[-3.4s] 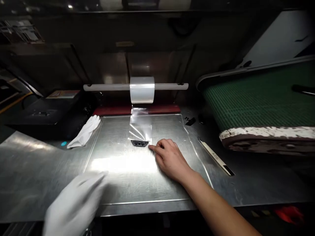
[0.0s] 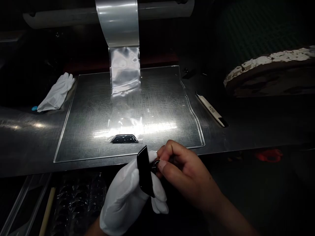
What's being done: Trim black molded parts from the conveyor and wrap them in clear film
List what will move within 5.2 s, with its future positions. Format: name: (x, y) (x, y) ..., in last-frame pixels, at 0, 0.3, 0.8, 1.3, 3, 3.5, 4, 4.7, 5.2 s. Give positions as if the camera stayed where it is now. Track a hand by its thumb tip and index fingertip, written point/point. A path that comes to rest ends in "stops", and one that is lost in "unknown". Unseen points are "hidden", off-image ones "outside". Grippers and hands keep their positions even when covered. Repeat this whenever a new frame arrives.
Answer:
craft knife with cream handle: (212, 110) (212, 110) (212, 110) (212, 110) (212, 110) (212, 110) (203, 103) (130, 173) (137, 174)
black molded part: (145, 172) (144, 172) (147, 187) (144, 188) hidden hidden (130, 187) (111, 186) (120, 186)
black plastic sprue: (155, 165) (155, 167) (156, 174) (156, 183) hidden hidden hidden hidden hidden
left hand: (137, 169)/(155, 152) (137, 170)/(155, 153) (153, 181)/(160, 200) (135, 196)/(155, 163) unknown
right hand: (158, 163)/(164, 168) (158, 165)/(161, 166) (163, 179)/(155, 177) (161, 186)/(158, 180) unknown

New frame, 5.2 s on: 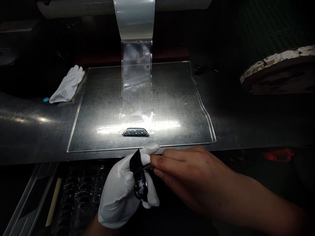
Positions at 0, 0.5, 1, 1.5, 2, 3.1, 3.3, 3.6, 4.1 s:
craft knife with cream handle: (149, 167) (151, 171) (152, 174) (153, 173) (153, 178) (160, 160) (160, 159) (160, 158) (170, 156)
black molded part: (139, 175) (142, 176) (143, 179) (141, 178) (144, 179) (149, 179) (150, 179) (150, 179) (141, 167)
left hand: (131, 168)/(153, 150) (136, 167)/(156, 156) (138, 169)/(158, 156) (133, 167)/(155, 160) (137, 167)/(155, 159) (151, 177)/(161, 175) (152, 176)/(160, 172) (152, 174)/(160, 171) (137, 163)/(143, 152)
right hand: (158, 173)/(147, 170) (162, 179)/(155, 178) (164, 182)/(150, 177) (166, 180)/(149, 169) (165, 185)/(150, 179) (170, 165)/(156, 155) (169, 162)/(155, 151) (170, 162)/(157, 149) (181, 163)/(166, 152)

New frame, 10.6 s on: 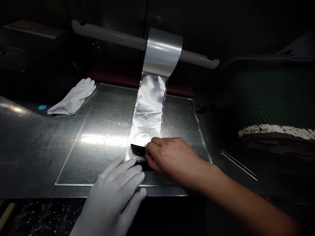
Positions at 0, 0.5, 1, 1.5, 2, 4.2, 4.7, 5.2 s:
craft knife with cream handle: (238, 164) (238, 164) (238, 161) (140, 155) hidden hidden (223, 155) (223, 155)
black molded part: (143, 166) (143, 166) (143, 166) (143, 166) (143, 166) outside hidden hidden
right hand: (149, 154)/(153, 156) (236, 195)/(233, 204) (235, 164)/(230, 158) (153, 158)/(147, 157) unknown

